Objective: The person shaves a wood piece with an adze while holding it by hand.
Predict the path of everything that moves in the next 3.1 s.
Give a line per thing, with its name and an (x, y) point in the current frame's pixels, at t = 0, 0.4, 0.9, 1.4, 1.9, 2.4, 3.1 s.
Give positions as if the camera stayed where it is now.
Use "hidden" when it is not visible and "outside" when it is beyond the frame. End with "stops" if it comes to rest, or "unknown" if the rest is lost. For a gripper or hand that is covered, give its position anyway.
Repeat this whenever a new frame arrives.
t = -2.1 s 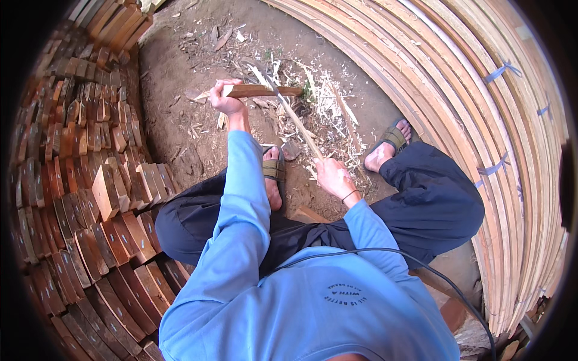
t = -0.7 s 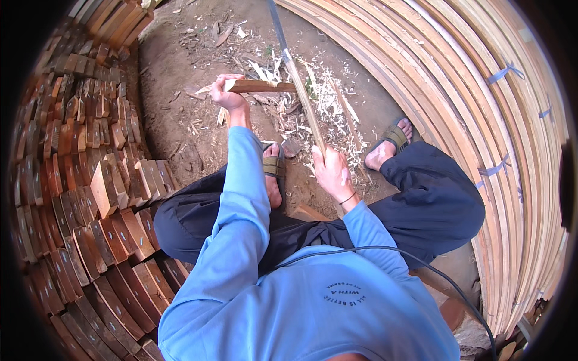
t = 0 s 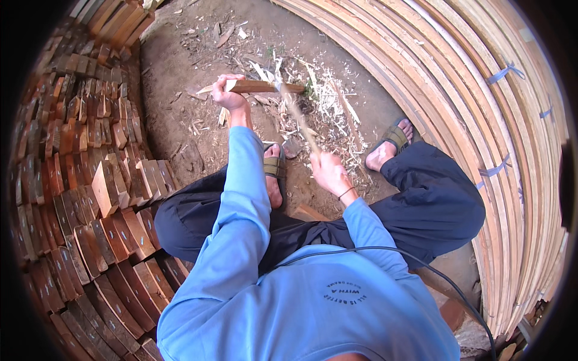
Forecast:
long wooden-handled blade (adze): (295, 111) (295, 116) (307, 90) (296, 110) (292, 115) (296, 99) (294, 115)

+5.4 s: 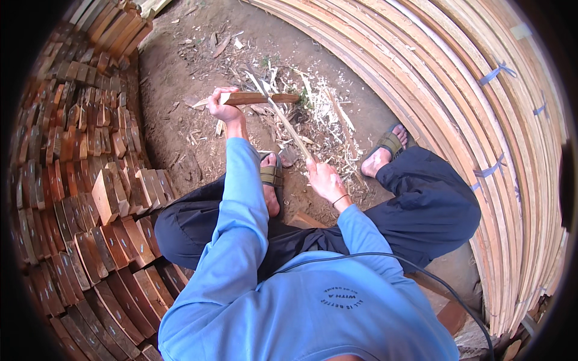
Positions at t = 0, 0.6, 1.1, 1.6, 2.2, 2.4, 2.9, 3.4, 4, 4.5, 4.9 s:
long wooden-handled blade (adze): (287, 124) (290, 124) (291, 111) (293, 108) (300, 104) (290, 122) (294, 113) (298, 109) (295, 116) (294, 118) (292, 128)

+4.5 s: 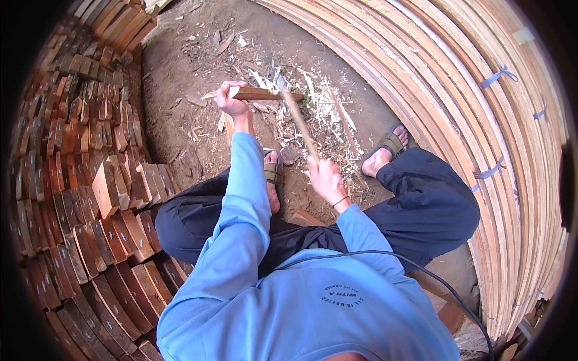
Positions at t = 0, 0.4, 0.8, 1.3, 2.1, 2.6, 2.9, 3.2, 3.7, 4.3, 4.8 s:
long wooden-handled blade (adze): (297, 116) (294, 126) (297, 112) (292, 125) (299, 105) (288, 121) (286, 120) (290, 123) (292, 108) (296, 107) (291, 121)

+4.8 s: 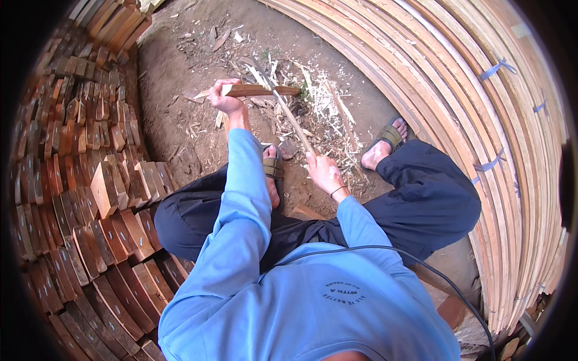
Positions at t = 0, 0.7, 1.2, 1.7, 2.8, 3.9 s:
long wooden-handled blade (adze): (289, 115) (290, 115) (292, 99) (288, 114) (298, 103) (289, 120)

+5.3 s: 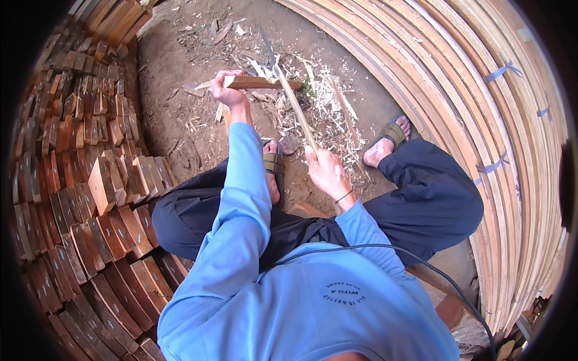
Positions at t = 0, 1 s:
long wooden-handled blade (adze): (294, 101) (303, 92)

